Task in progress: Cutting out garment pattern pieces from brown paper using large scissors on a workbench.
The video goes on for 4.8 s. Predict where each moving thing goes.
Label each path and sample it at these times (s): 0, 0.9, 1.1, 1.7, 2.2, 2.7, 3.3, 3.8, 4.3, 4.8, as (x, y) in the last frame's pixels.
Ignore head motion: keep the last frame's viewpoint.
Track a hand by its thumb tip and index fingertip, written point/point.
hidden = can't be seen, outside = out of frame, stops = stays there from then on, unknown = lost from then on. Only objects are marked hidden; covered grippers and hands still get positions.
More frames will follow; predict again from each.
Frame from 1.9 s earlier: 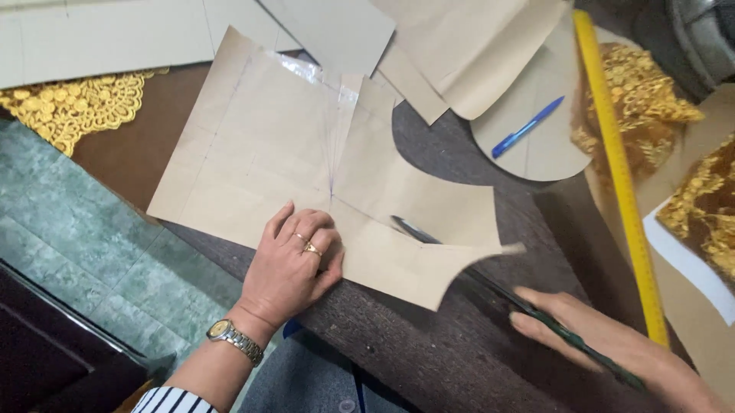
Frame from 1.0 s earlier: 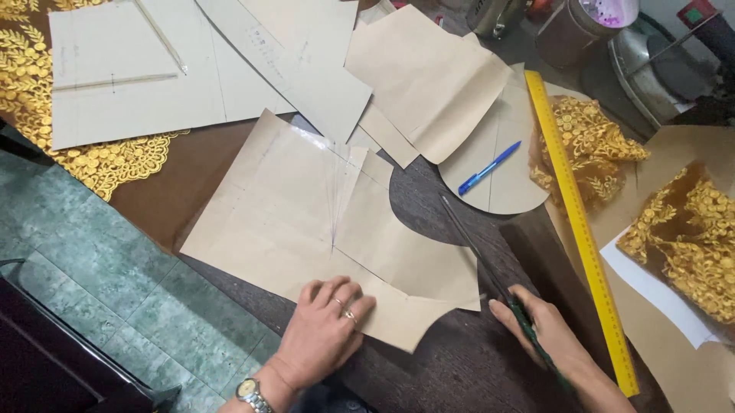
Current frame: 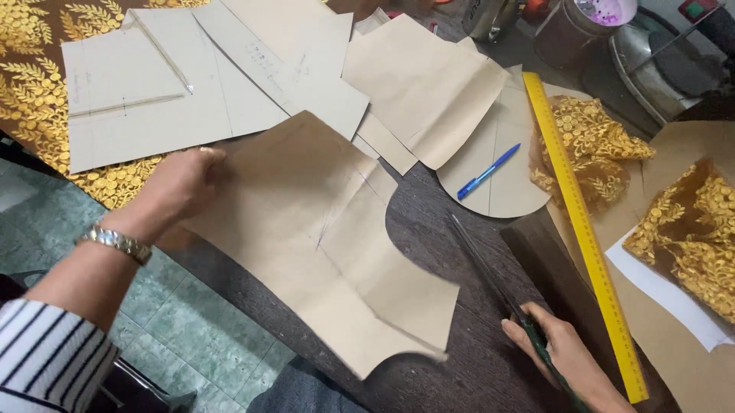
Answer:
large black scissors: (519, 315) (522, 338) (521, 341) (511, 350) (510, 371) (491, 354) (489, 352) (488, 350) (489, 351) (482, 349)
brown paper bodice pattern with dart lines: (316, 239) (358, 217) (352, 213) (338, 213) stops
left hand: (201, 189)/(221, 186) (372, 145)/(414, 123) (344, 204)/(361, 181) (308, 243)/(329, 224) (313, 259)/(340, 235) (320, 269)/(344, 235) (320, 269)/(345, 235) (322, 271)/(345, 235) (323, 272)/(345, 236) (339, 277)/(365, 254)
right hand: (504, 325)/(527, 336) (509, 349)/(527, 362) (512, 353)/(528, 368) (533, 407)/(515, 348) (550, 398)/(519, 374) (516, 390)/(500, 348) (518, 390)/(500, 351) (518, 389)/(499, 346) (518, 391)/(500, 349) (511, 395)/(494, 345)

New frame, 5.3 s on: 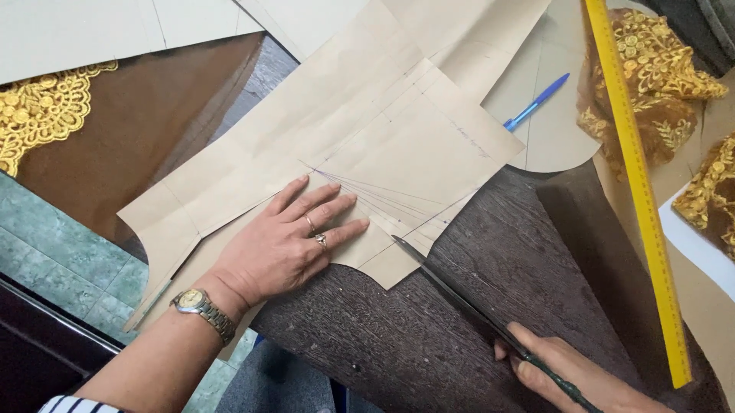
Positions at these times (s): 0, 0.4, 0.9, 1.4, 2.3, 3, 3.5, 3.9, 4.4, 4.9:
large black scissors: (494, 327) (491, 326) (495, 324) (495, 325) (495, 318) (478, 306) (487, 307) (459, 291) (461, 291) (451, 279)
left hand: (336, 258)/(365, 222) (338, 257)/(366, 223) (336, 258)/(366, 223) (337, 258)/(366, 223) (338, 253)/(350, 216) (340, 246)/(342, 218) (340, 243)/(329, 201) (332, 234)/(320, 201) stops
right hand: (530, 377)/(510, 324) (526, 378)/(512, 324) (525, 371)/(508, 324) (521, 373)/(507, 320) (516, 359)/(500, 322) (520, 392)/(485, 327) (503, 345)/(488, 305) (508, 396)/(467, 315) (456, 312)/(466, 336) (452, 299)/(456, 272)

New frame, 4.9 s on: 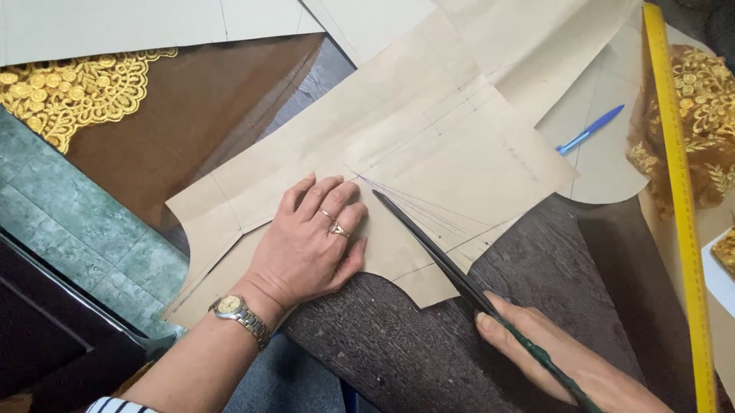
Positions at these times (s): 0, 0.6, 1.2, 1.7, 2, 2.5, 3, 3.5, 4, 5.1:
large black scissors: (480, 299) (476, 298) (471, 294) (468, 293) (466, 292) (499, 323) (552, 354) (576, 348) hidden hidden
brown paper bodice pattern with dart lines: (370, 174) (369, 174) (370, 174) (369, 174) (367, 174) (367, 174) (367, 178) (367, 178) (368, 175) (415, 217)
left hand: (367, 239)/(362, 206) (364, 239)/(360, 206) (367, 235)/(363, 206) (366, 235)/(362, 207) (365, 236)/(361, 206) (365, 236)/(359, 206) (363, 243)/(356, 211) (246, 187)/(241, 153) (171, 214)/(157, 197) (256, 311)/(253, 311)
right hand: (483, 320)/(483, 292) outside/(481, 330) (463, 308)/(462, 337) (460, 306)/(465, 332) (460, 304)/(466, 331) (486, 347)/(507, 343) (540, 391)/(574, 368) (568, 382)/(597, 358) (543, 189)/(566, 182) (572, 282)/(602, 275)

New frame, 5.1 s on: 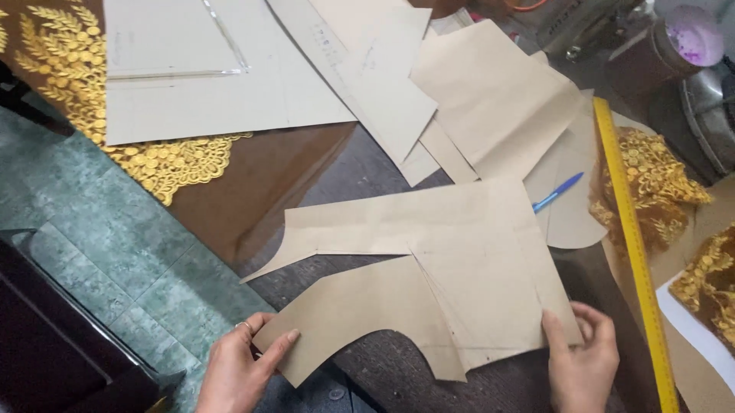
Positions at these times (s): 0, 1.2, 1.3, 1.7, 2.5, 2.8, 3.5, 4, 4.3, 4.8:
left hand: (292, 333)/(288, 334) (328, 301)/(305, 284) (328, 292)/(310, 281) (322, 283)/(310, 281) (317, 267)/(310, 270) (316, 263)/(311, 269) (316, 266)/(307, 271) (314, 267)/(306, 271) (316, 269)/(314, 264) (331, 304)/(338, 273)
right hand: (550, 315)/(574, 309) (417, 278)/(429, 272) (418, 279)/(429, 270) (416, 279)/(422, 265) (417, 276)/(425, 263) (417, 276)/(425, 263) (418, 276)/(426, 265) stops

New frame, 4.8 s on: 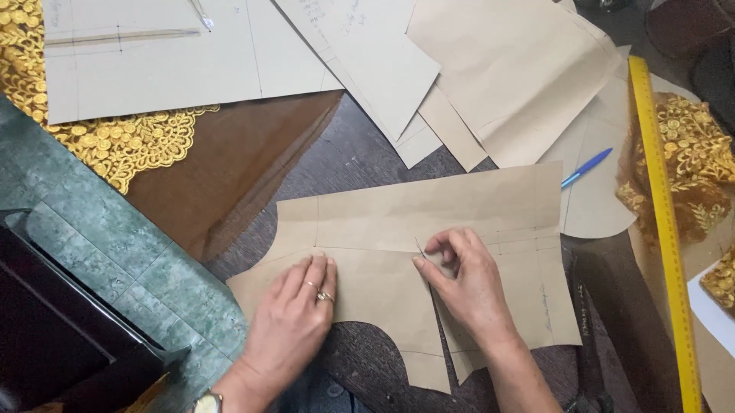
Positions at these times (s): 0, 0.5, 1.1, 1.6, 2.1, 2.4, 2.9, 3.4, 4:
left hand: (324, 296)/(331, 262) (332, 303)/(343, 261) (338, 301)/(354, 260) (341, 302)/(354, 261) (316, 260)/(297, 257) (312, 256)/(300, 261) (312, 258)/(299, 258) (345, 310)/(352, 265) (335, 289)/(363, 261)
right hand: (417, 262)/(429, 257) (419, 261)/(428, 257) (415, 262)/(423, 251) (376, 292)/(368, 263) (377, 294)/(366, 267) (374, 296)/(366, 266) (374, 297)/(365, 268) (372, 296)/(366, 267) (381, 299)/(378, 271)

